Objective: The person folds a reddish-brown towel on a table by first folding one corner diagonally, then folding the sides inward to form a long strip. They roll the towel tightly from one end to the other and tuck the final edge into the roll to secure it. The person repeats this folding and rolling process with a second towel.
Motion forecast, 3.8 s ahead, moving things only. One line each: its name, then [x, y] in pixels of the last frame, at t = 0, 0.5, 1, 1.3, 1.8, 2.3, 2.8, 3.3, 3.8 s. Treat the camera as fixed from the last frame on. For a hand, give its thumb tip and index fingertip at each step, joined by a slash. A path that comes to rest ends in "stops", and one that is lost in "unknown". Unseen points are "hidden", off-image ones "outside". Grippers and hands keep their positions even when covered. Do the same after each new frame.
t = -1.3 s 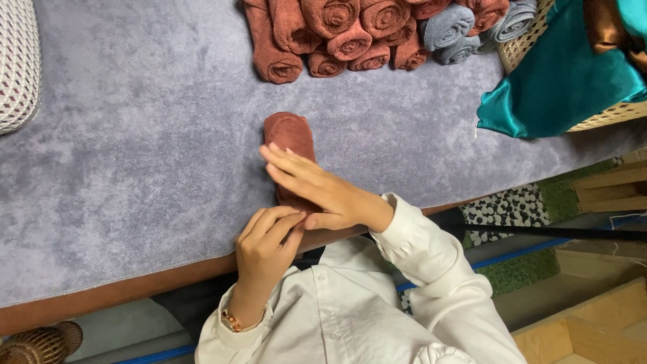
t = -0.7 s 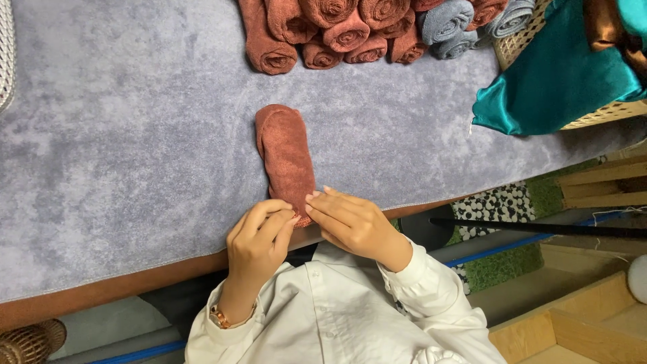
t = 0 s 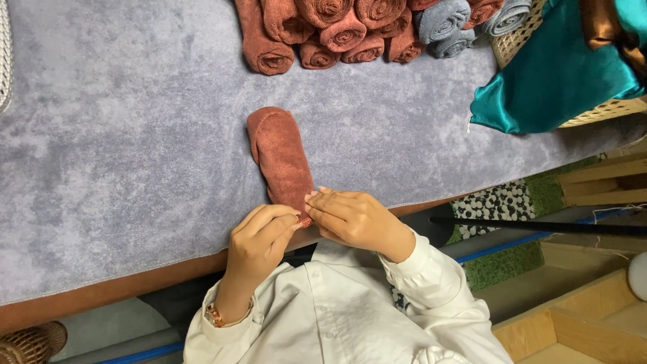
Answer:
rolled reddish-brown towel: [282, 165] [276, 165] [273, 166] [273, 170] [268, 169] [268, 169] [274, 170] [263, 225] [331, 206]
left hand: [298, 219]/[299, 222] [290, 219]/[296, 220] [288, 225]/[281, 213] [287, 227]/[267, 227] [275, 218]/[284, 240] [269, 215]/[278, 223] [305, 232]/[296, 218] [229, 274]/[209, 245] [221, 241]/[220, 224]
right hand: [309, 216]/[307, 212] [300, 206]/[300, 205] [299, 212]/[295, 214] [300, 221]/[296, 191] [295, 221]/[292, 194] [294, 220]/[293, 194] [302, 220]/[299, 190] [348, 217]/[339, 171] [367, 240]/[392, 196]

